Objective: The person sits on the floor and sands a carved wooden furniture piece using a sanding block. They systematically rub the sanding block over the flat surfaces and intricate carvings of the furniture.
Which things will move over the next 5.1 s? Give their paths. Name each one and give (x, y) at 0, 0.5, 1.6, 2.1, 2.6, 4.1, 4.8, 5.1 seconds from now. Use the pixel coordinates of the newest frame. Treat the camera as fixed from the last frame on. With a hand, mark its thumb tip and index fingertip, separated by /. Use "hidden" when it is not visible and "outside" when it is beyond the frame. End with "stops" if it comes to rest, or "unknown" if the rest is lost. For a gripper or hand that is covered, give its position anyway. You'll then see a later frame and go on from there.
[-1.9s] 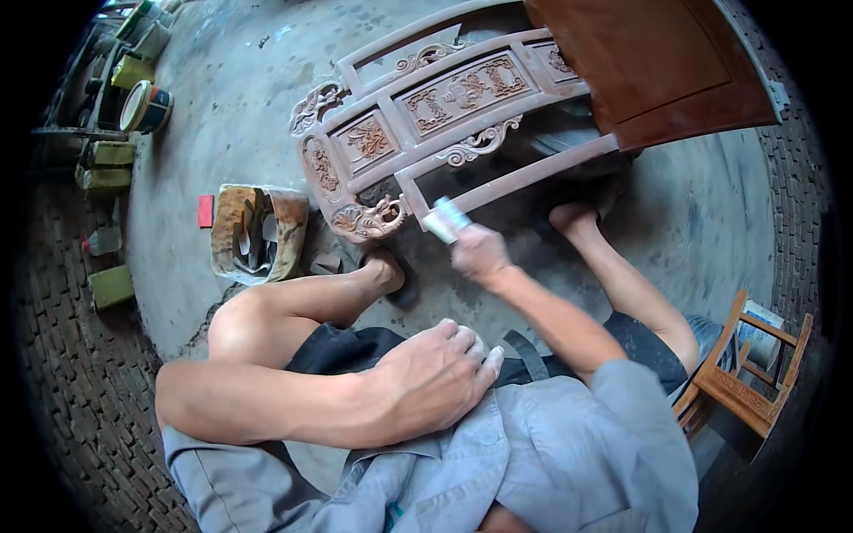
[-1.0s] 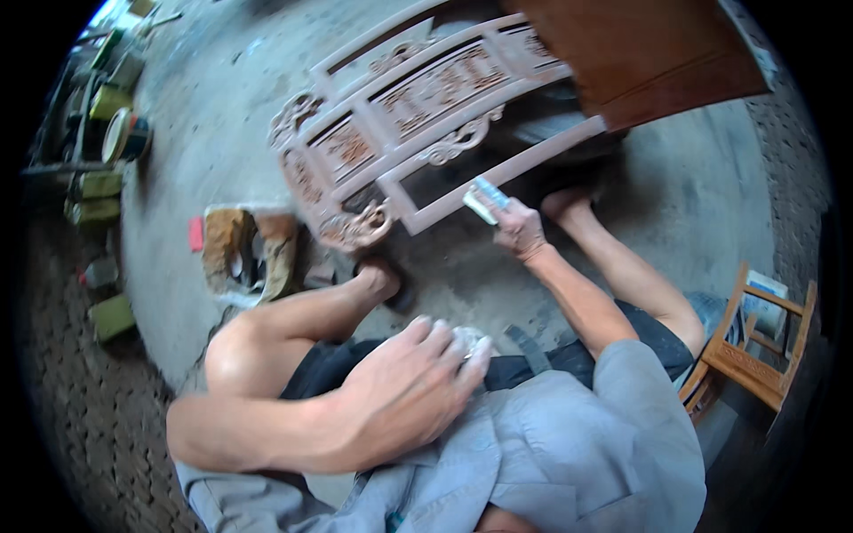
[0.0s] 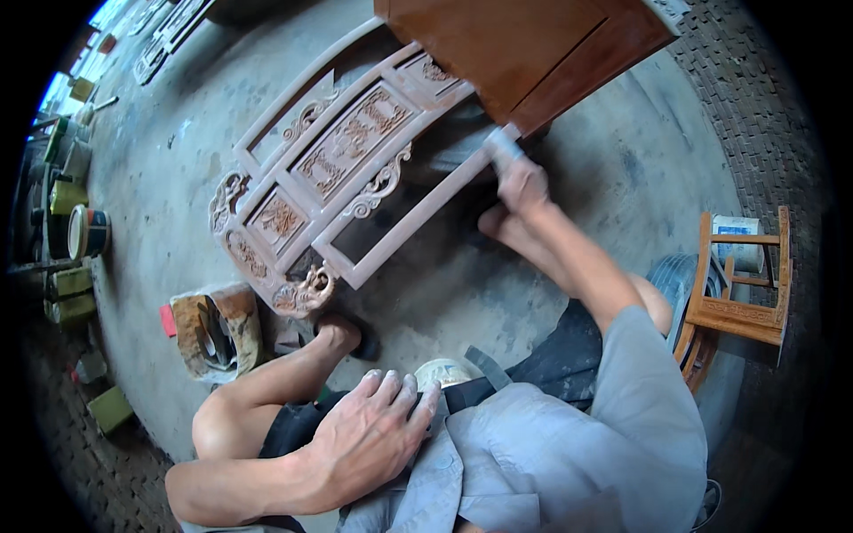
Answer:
folded sandpaper pad: (501, 148) (361, 299) (331, 257) (342, 239) (371, 223) (395, 198) (400, 187) (404, 176)
left hand: (417, 429)/(429, 386) (430, 448)/(440, 410) (306, 416)/(362, 454) (264, 386)/(329, 452) (263, 379)/(326, 449) (253, 368)/(314, 448) (275, 376)/(333, 416) (283, 391)/(336, 414)
right hand: (500, 168)/(492, 157) (378, 314)/(348, 293) (350, 270)/(322, 253) (364, 240)/(328, 240) (391, 227)/(355, 227) (411, 202)/(382, 200) (413, 198)/(384, 182) (412, 191)/(392, 171)

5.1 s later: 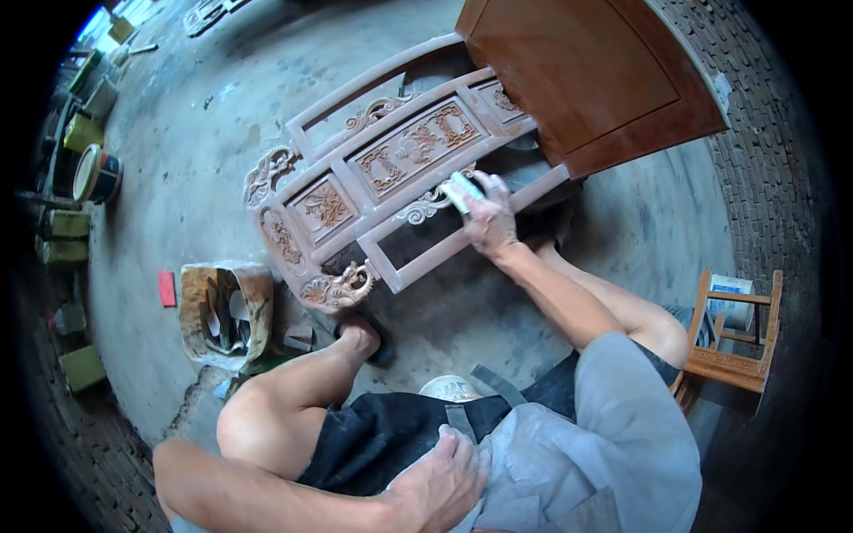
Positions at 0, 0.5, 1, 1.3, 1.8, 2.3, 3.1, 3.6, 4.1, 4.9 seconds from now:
folded sandpaper pad: (461, 192) (527, 132) (525, 133) (522, 133) (511, 153) (530, 122) (507, 139) (501, 138) (490, 90) (497, 95)
left hand: (372, 385)/(448, 410) (455, 475)/(464, 443) (467, 462)/(493, 417) (456, 451)/(483, 401) (462, 430)/(487, 367) (450, 428)/(471, 371) (456, 412)/(479, 366) unknown
right hand: (465, 208)/(451, 184) (514, 144)/(512, 128) (523, 141)/(517, 126) (520, 140)/(516, 124) (512, 167)/(504, 142) (532, 132)/(536, 111) (513, 152)/(503, 138) (514, 150)/(499, 126) (493, 100)/(490, 88) (483, 105)/(496, 97)

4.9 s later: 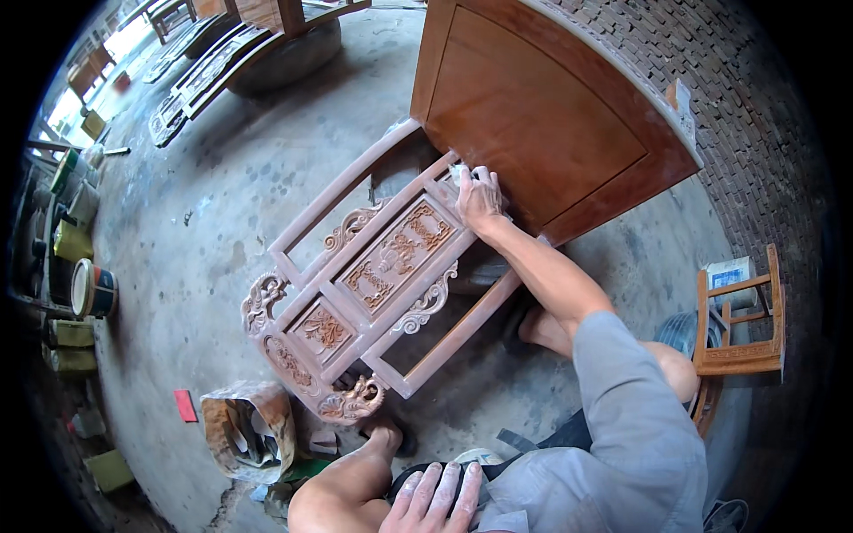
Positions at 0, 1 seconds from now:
folded sandpaper pad: (461, 175) (458, 194)
right hand: (450, 189)/(461, 176) (464, 207)/(459, 189)

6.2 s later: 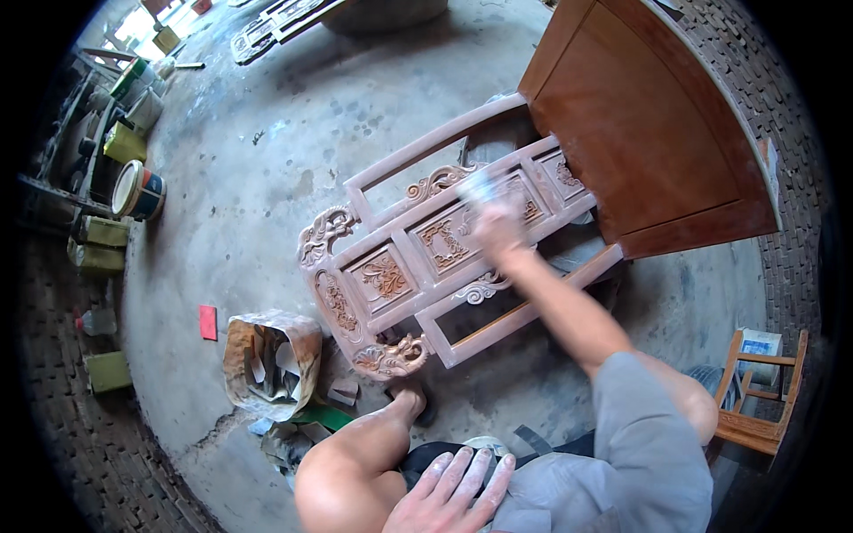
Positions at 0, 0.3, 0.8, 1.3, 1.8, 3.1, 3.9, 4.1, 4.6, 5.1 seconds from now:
folded sandpaper pad: (478, 191) (484, 182) (536, 181) (541, 172) (552, 201) (543, 228) (487, 261) (563, 222) (538, 197) (458, 207)
right hand: (482, 213)/(464, 190) (482, 202)/(463, 181) (538, 203)/(535, 175) (536, 195)/(536, 166) (551, 219)/(549, 195) (546, 235)/(527, 227) (502, 261)/(489, 251) (566, 226)/(558, 208) (551, 205)/(537, 183) (474, 207)/(456, 201)

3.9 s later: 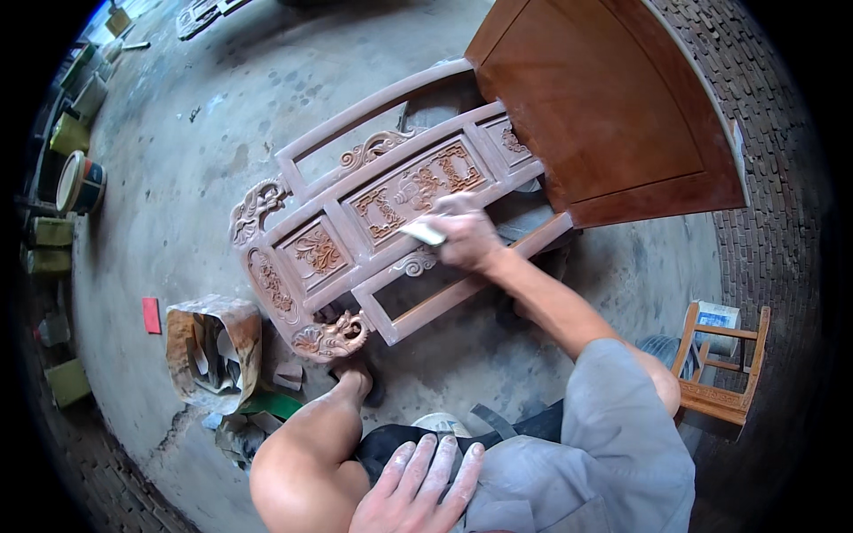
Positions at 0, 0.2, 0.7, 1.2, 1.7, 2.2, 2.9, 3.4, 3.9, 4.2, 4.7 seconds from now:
folded sandpaper pad: (424, 232) (505, 191) (479, 165) (392, 177) (368, 199) (355, 209) (497, 198) (427, 238) (367, 276) (424, 259) (381, 290)
left hand: (461, 490)/(488, 454) (459, 490)/(486, 454) (458, 483)/(485, 447) (402, 468)/(412, 425) (423, 478)/(420, 428) (403, 471)/(431, 426) (449, 513)/(477, 462) (459, 509)/(480, 464) (456, 509)/(479, 468) (451, 509)/(470, 466) (453, 514)/(485, 469)
right hand: (439, 232)/(426, 222) (509, 195)/(501, 177) (493, 173)/(478, 151) (409, 177)/(391, 170) (381, 203)/(355, 190) (372, 229)/(353, 203) (495, 222)/(473, 200) (434, 258)/(410, 231) (399, 286)/(368, 264) (445, 271)/(412, 252) (408, 295)/(371, 285)

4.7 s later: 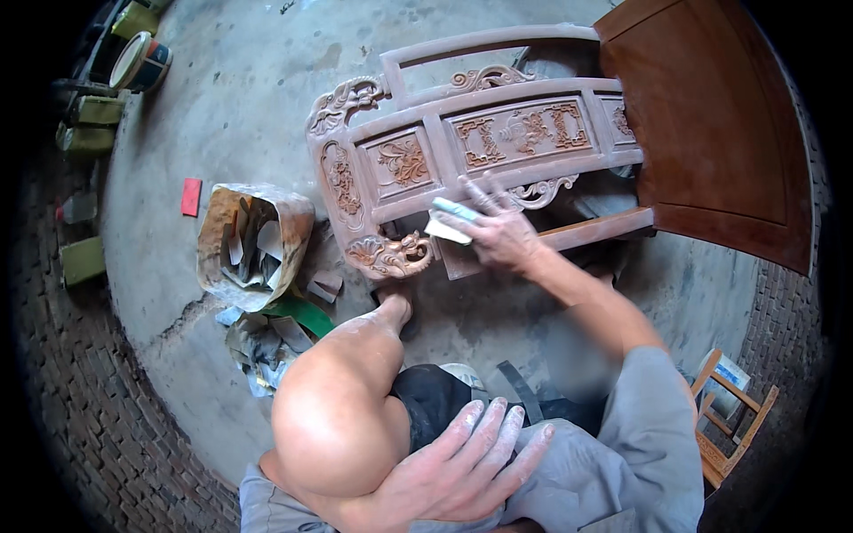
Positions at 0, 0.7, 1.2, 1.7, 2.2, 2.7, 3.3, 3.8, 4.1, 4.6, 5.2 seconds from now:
folded sandpaper pad: (452, 220) (439, 223) (453, 282) (447, 240) (468, 273) (456, 266) (564, 226) (407, 337) (502, 378) (565, 389) (571, 232)
left hand: (483, 478)/(532, 436) (474, 477)/(525, 442) (491, 470)/(530, 438) (477, 471)/(504, 431) (452, 451)/(465, 392) (433, 433)/(447, 375) (396, 408)/(399, 356) (431, 334)/(414, 278) (492, 362)/(496, 333) (536, 397)/(547, 341) (613, 215)/(596, 183)
right hand: (477, 234)/(443, 212) (454, 252)/(433, 222) (466, 293)/(442, 263) (453, 273)/(446, 236) (483, 289)/(459, 268) (479, 280)/(463, 253) (556, 245)/(558, 214) (411, 347)/(409, 299) (536, 390)/(559, 331) (609, 368)/(605, 347) (581, 235)/(558, 236)

